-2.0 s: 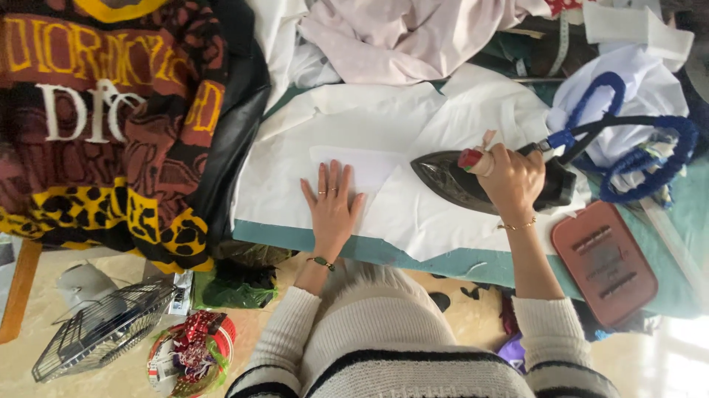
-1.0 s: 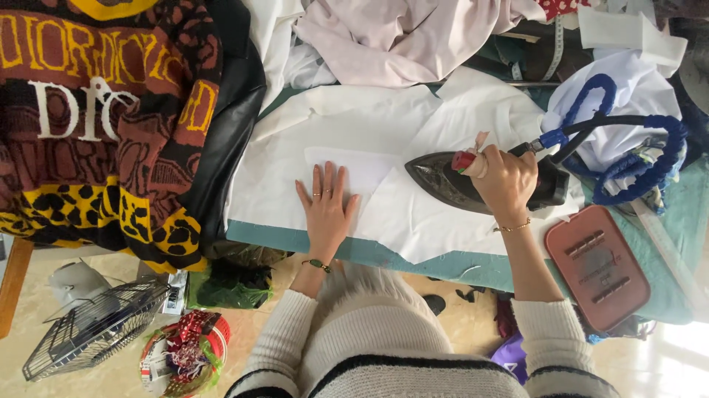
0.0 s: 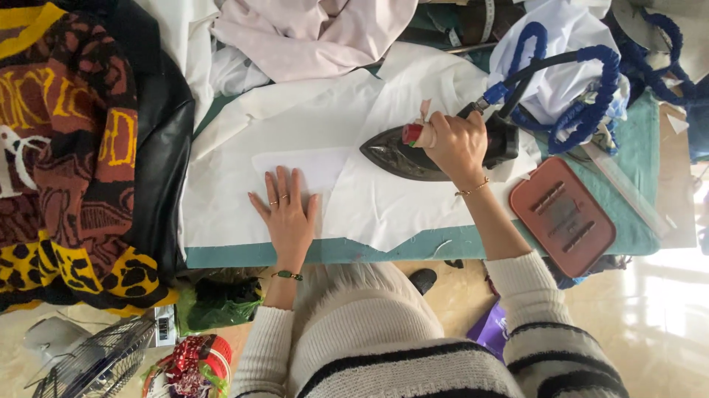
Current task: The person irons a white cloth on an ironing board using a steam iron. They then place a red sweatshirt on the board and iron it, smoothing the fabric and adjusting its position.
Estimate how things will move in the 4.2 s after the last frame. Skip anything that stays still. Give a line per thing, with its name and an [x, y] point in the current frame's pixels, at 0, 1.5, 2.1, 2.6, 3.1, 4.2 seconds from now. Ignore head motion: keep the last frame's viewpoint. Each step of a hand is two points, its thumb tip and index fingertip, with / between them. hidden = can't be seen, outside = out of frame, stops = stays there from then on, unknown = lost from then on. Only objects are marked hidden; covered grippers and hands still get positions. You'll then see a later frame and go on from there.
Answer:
left hand: [316, 195]/[295, 171] [321, 198]/[307, 175] [330, 199]/[320, 176] [341, 210]/[328, 198] [341, 212]/[333, 212] [327, 222]/[325, 210]

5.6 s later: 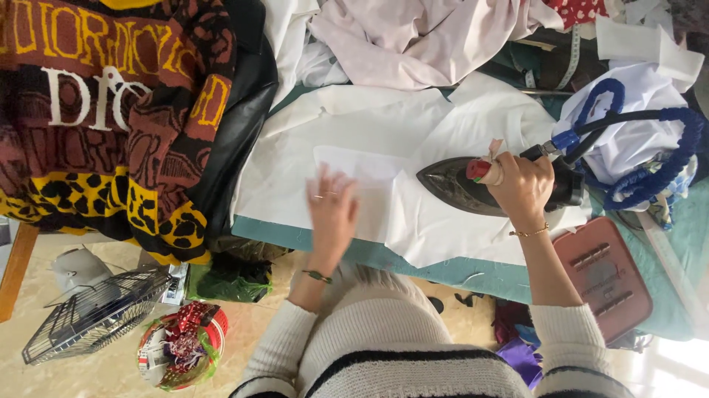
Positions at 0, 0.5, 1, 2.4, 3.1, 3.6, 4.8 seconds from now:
red sweatshirt with photo print: hidden hidden outside [120, 79] [130, 98] [174, 119] [170, 121]
left hand: [356, 201]/[356, 184] [176, 133]/[156, 147] [8, 108]/outside [277, 152]/[292, 146] [260, 157]/[279, 154] [300, 197]/[298, 178] [330, 205]/[332, 201]
right hand: [490, 162]/[501, 167] [491, 154]/[507, 176] [489, 154]/[509, 173] [494, 172]/[509, 167] [322, 143]/[320, 148] [368, 175]/[361, 175] [353, 175]/[351, 166]

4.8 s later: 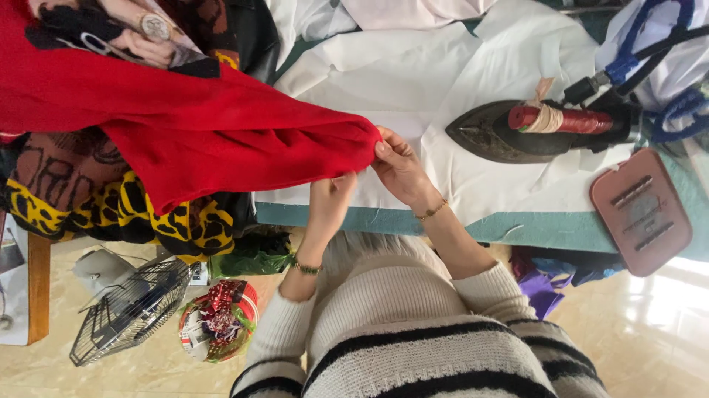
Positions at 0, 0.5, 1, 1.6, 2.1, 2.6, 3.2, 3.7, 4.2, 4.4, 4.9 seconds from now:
red sweatshirt with photo print: [161, 108] [141, 109] [128, 146] [179, 86] [205, 92] [207, 106] [222, 123] [221, 130] [206, 127] [208, 124] [205, 118]
left hand: [352, 177]/[353, 172] [251, 142]/[241, 141] [155, 228]/[158, 195] [203, 226]/[228, 193] [292, 194]/[295, 190] [342, 240]/[326, 225] [287, 265]/[285, 247] [308, 249]/[298, 240] [363, 215]/[348, 191] [382, 203]/[361, 168] [364, 211]/[357, 191]
right hand: [376, 143]/[372, 133] [336, 229]/[340, 216] [270, 166]/[245, 184] outside [397, 97]/[392, 83] [395, 155]/[376, 148] [407, 69]/[433, 32] [392, 109]/[391, 86] [503, 139]/[522, 108] [525, 155]/[543, 104] [516, 139]/[535, 100]

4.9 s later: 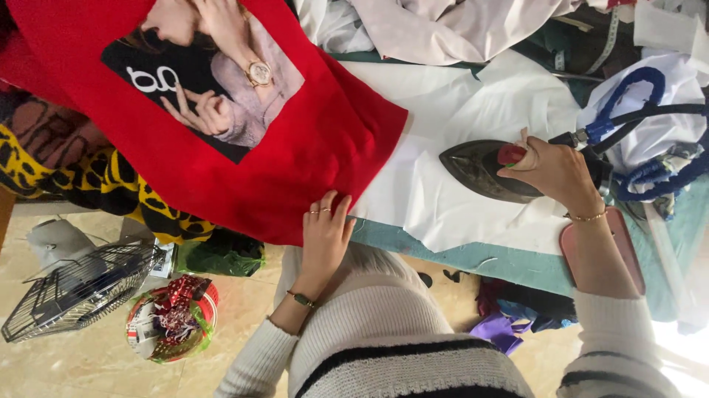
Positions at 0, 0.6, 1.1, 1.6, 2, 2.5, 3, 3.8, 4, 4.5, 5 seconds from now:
steam iron with red handle: [518, 171] [428, 152] [369, 146] [362, 149] [363, 148] [365, 150] [363, 155] [360, 156] [360, 157] [365, 165] [403, 207]
left hand: [353, 220]/[349, 198] [342, 237]/[339, 218] [337, 236]/[333, 219] [339, 237]/[334, 222] [338, 239]/[334, 223] [339, 240]/[336, 223] [342, 241]/[339, 224] [339, 242]/[338, 227] [338, 242]/[338, 227] [340, 242]/[339, 227] [340, 240]/[335, 234]
right hand: [503, 176]/[524, 143] [415, 138]/[440, 115] [354, 132]/[382, 114] [344, 137]/[371, 122] [342, 133]/[370, 116] [341, 137]/[370, 117] [339, 144]/[367, 122] [333, 145]/[361, 120] [333, 148]/[360, 122] [338, 155]/[365, 132] [376, 209]/[403, 185]

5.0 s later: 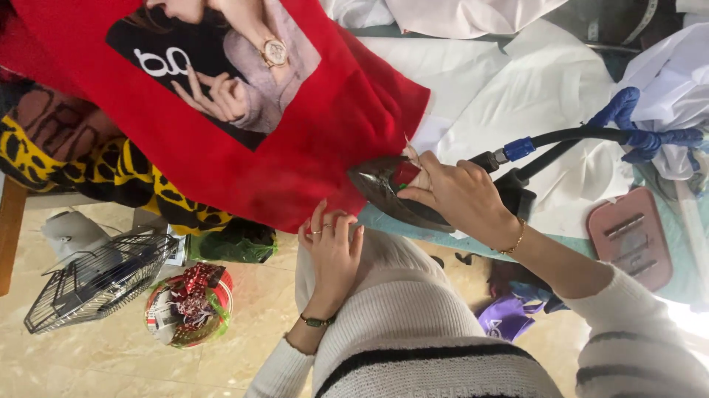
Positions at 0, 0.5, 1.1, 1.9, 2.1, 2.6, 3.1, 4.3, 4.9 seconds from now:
steam iron with red handle: [432, 193] [454, 131] [509, 144] [550, 153] stops
red sweatshirt with photo print: [219, 94] [219, 94] [219, 94] [219, 94] [219, 94] [219, 94] [218, 68] [209, 68] [217, 72]
left hand: [361, 228]/[355, 222] [355, 235]/[349, 226] [367, 229]/[364, 218] [405, 216]/[402, 204] [410, 212]/[411, 205] [390, 202]/[396, 198] [380, 179]/[393, 177] [345, 165]/[340, 135] [376, 134]/[359, 119]
right hand: [401, 195]/[429, 170] [421, 115]/[454, 98] [489, 133]/[514, 109] [517, 152]/[543, 136] [521, 146]/[547, 127] [418, 135]/[432, 115] [404, 117]/[412, 124] [378, 131]/[365, 114] [400, 118]/[383, 113]

